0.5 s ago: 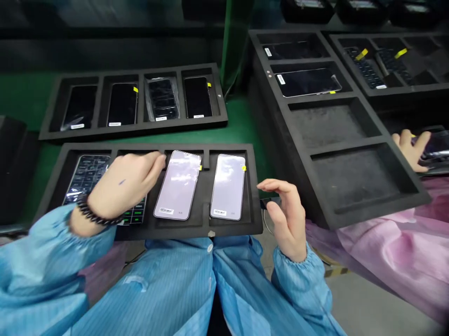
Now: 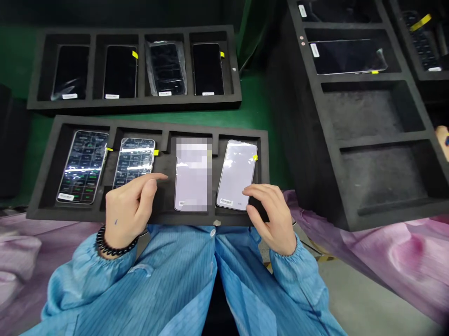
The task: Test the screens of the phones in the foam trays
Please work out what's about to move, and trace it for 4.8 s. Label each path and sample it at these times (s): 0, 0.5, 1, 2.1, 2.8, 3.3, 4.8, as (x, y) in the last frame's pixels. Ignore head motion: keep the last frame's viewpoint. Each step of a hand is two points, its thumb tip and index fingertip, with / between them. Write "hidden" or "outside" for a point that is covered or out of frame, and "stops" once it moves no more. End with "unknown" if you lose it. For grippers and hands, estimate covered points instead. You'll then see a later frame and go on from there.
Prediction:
left hand: (153, 181)/(168, 180) (157, 224)/(172, 201) (161, 244)/(177, 211) (172, 240)/(180, 202) (170, 238)/(179, 203) (171, 239)/(179, 203) (191, 202)/(200, 167)
right hand: (249, 204)/(242, 194) (223, 192)/(221, 187) (248, 225)/(235, 208) (236, 225)/(231, 204) (237, 225)/(232, 204) (237, 224)/(231, 204) (255, 194)/(256, 170)

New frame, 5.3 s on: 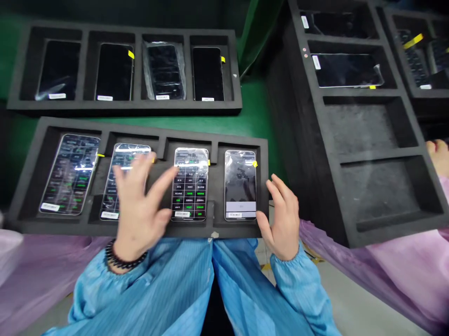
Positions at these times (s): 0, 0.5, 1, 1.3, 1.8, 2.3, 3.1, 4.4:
black foam tray with four phones: (156, 179) (169, 175) (177, 179) stops
left hand: (182, 208)/(188, 171) (44, 157)/(23, 153) (52, 204)/(39, 183) (94, 199)/(95, 173) (16, 248)/(31, 202) (67, 289)/(68, 248) (78, 283)/(76, 243) (74, 284)/(61, 242)

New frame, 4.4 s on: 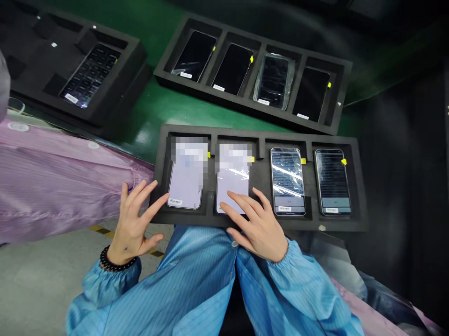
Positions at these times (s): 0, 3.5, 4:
smartphone with blue-marked film: (187, 174) (283, 248) (271, 241)
left hand: (163, 232)/(168, 194) (268, 214)/(258, 181) (268, 215)/(256, 182)
right hand: (228, 226)/(220, 205) (291, 186)/(284, 209) (311, 172)/(281, 193)

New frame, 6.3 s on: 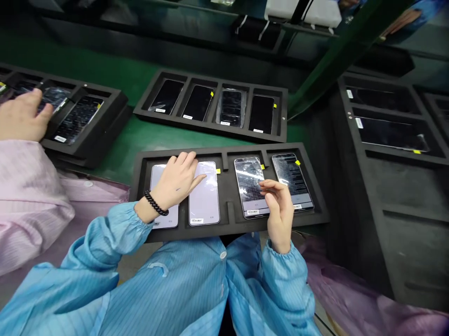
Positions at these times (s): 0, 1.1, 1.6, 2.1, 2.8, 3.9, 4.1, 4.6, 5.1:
smartphone with protective film: (204, 193) hidden hidden (225, 240) (225, 226) (207, 183) stops
right hand: (268, 192)/(263, 186) (184, 261)/(207, 280) (166, 296)/(199, 307) (219, 190)/(222, 205) (242, 167)/(222, 183) (210, 227)/(204, 219) (205, 225)/(200, 212) stops

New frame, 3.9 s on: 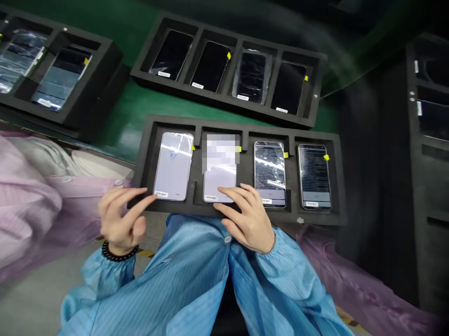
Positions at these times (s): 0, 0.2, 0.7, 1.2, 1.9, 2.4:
left hand: (142, 218)/(153, 195) (151, 219)/(158, 193) (153, 217)/(161, 191) (155, 216)/(162, 192) (153, 218)/(157, 192) (147, 221)/(151, 191)
right hand: (225, 219)/(217, 208) (219, 215)/(212, 200) (215, 214)/(210, 197) stops

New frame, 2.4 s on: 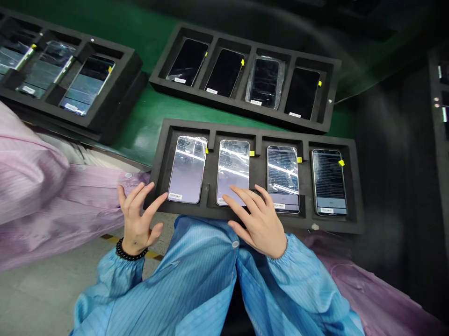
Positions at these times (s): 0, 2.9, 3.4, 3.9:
black foam tray with four phones: (258, 175) (252, 91) (159, 22) outside
left hand: (162, 223)/(166, 194) (136, 38)/(153, 52) (199, 84)/(192, 81) (196, 92)/(188, 87)
right hand: (229, 219)/(223, 198) (391, 139)/(366, 121) unknown

